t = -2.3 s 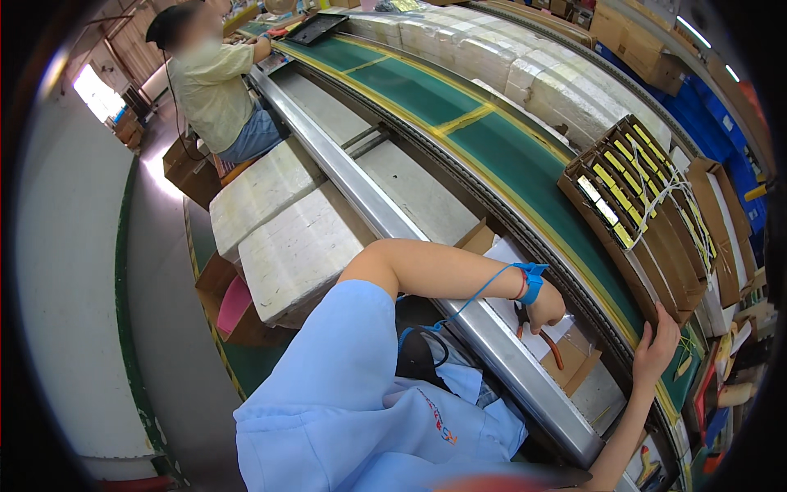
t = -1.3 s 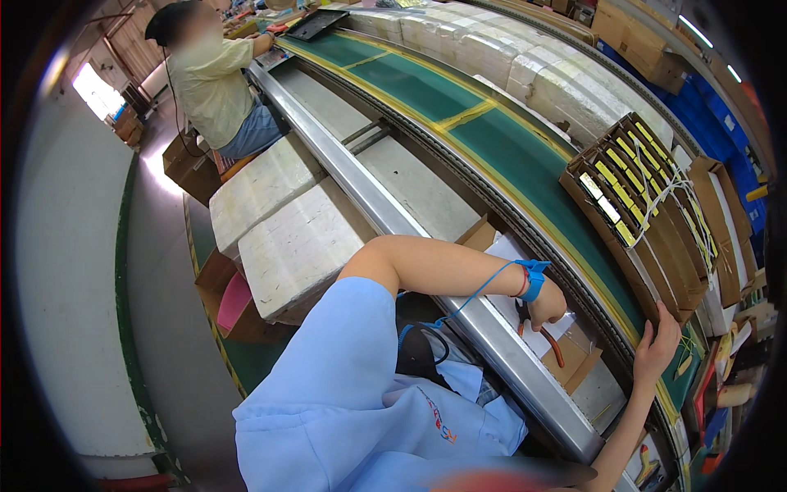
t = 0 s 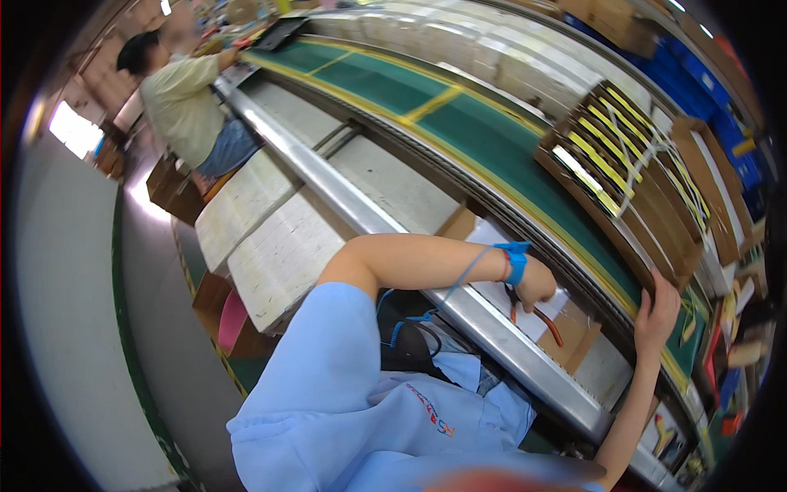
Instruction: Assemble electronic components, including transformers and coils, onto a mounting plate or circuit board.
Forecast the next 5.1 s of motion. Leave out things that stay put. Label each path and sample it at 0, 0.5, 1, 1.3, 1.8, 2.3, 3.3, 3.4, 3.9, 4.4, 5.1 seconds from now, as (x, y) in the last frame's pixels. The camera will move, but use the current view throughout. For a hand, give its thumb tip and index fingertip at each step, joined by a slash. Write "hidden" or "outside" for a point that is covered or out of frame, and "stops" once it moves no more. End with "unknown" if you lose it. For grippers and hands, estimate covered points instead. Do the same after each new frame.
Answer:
gray circuit board with copper bars: hidden hidden (458, 99) (458, 99) (458, 99) (382, 165) (416, 203) (447, 227) (543, 297) stops
gray circuit board with copper bars: hidden hidden hidden hidden (312, 104) (305, 115) (343, 130) (366, 146) (460, 204) (472, 205) (472, 205)
left hand: (523, 313)/(536, 302) (515, 310)/(530, 298) (515, 312)/(532, 301) (530, 320)/(547, 310) (552, 293)/(580, 276) (340, 126)/(337, 116) (362, 141)/(376, 125) (384, 157)/(400, 139) (483, 234)/(516, 214) (623, 210)/(643, 205) (680, 192)/(676, 185)
right hand: (650, 294)/(657, 271) (643, 292)/(650, 271) (641, 291)/(649, 271) (642, 293)/(651, 274) (649, 299)/(657, 274) (656, 298)/(661, 274) (696, 224)/(698, 213) (693, 215)/(696, 208) (705, 218)/(708, 212) (697, 218)/(698, 209) (694, 218)/(695, 210)

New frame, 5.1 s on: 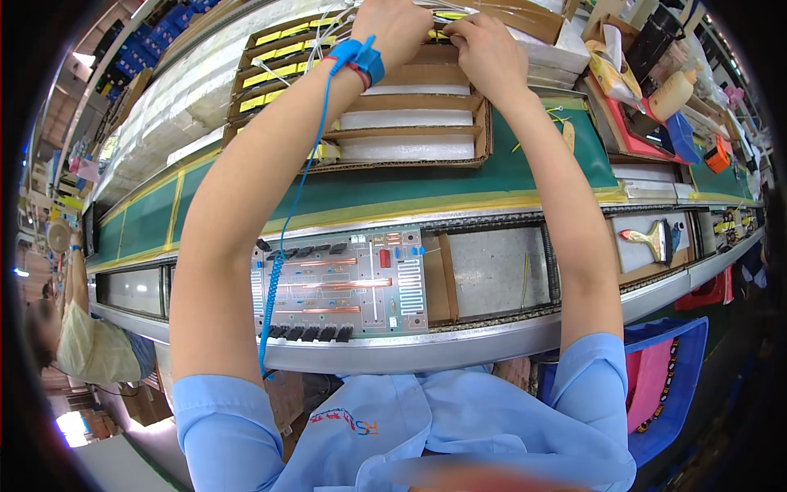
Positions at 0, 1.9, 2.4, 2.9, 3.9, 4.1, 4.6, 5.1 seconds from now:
yellow transformer: hidden (273, 275) (292, 283) (306, 282) (342, 282) (345, 280) (332, 285) (337, 285)
yellow transformer with white leads: (453, 27) hidden hidden (501, 166) (415, 258) (415, 256) (385, 268) (380, 278)
left hand: (415, 32)/(404, 32) (274, 292)/(272, 252) (279, 294)/(297, 263) (292, 293)/(310, 263) (335, 296)/(343, 261) (337, 295)/(343, 260) (325, 296)/(337, 262) (325, 301)/(338, 258)

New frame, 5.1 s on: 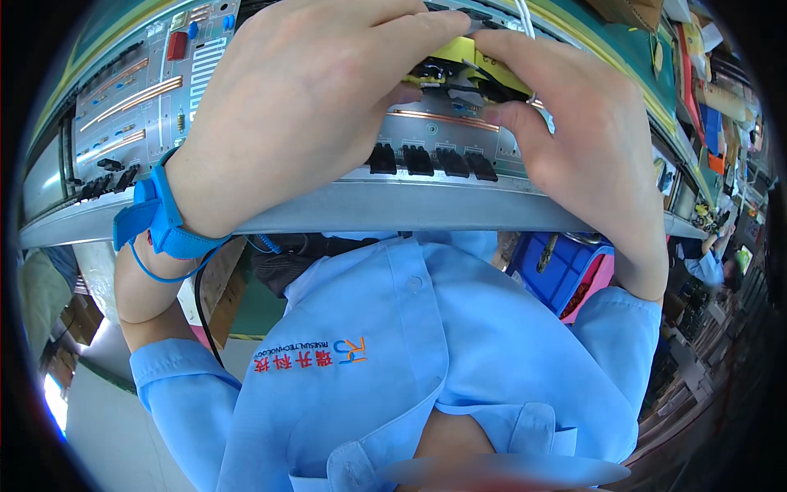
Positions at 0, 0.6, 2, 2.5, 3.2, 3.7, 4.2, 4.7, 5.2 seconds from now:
yellow transformer: (443, 59) (448, 54) (428, 50) stops
yellow transformer with white leads: (496, 76) (480, 63) (503, 75) stops
yellow transformer: hidden hidden hidden hidden (267, 18) (279, 36) (335, 43) (350, 45) (328, 56)
copper-wound yellow toroidal coil: hidden hidden hidden hidden (612, 268) (670, 250) (634, 176) (599, 120) (569, 84)
right hand: (512, 109)/(478, 47) (481, 99)/(462, 36) (590, 244)/(593, 243) (592, 229)/(585, 231) (631, 286)/(630, 273) (669, 272)/(678, 233) (607, 219)/(656, 128) (572, 166)/(614, 67) (550, 120)/(575, 27)

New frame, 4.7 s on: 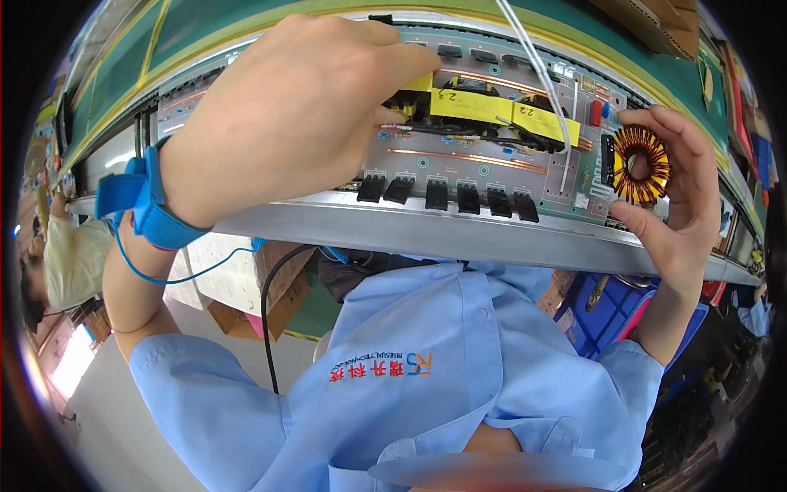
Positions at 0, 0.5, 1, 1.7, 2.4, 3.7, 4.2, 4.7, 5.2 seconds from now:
yellow transformer: (408, 93) (389, 102) (387, 102) (408, 97) (357, 78) (340, 69) (420, 93) (421, 94) (423, 102)
copper-wound yellow toroidal coil: (637, 165) (610, 128) (613, 115) (609, 102) (615, 120) (615, 120) (615, 120) (615, 120) hidden
copper-wound yellow toroidal coil: hidden hidden hidden hidden hidden (675, 378) (657, 262) (600, 190) (603, 203)
left hand: (348, 109)/(417, 64) (346, 127)/(416, 74) (360, 132)/(418, 68) (387, 128)/(443, 68) (341, 86)/(385, 30) (306, 82)/(361, 23) (401, 119)/(460, 63) (404, 124)/(457, 68) (379, 129)/(383, 81)
right hand: (612, 210)/(653, 107) (595, 162)/(613, 67) (596, 135)/(608, 80) (593, 91)/(611, 85) (713, 232)/(723, 218) (666, 386)/(687, 366) (623, 284)/(675, 226) (586, 214)/(611, 167) (564, 98)/(559, 4)

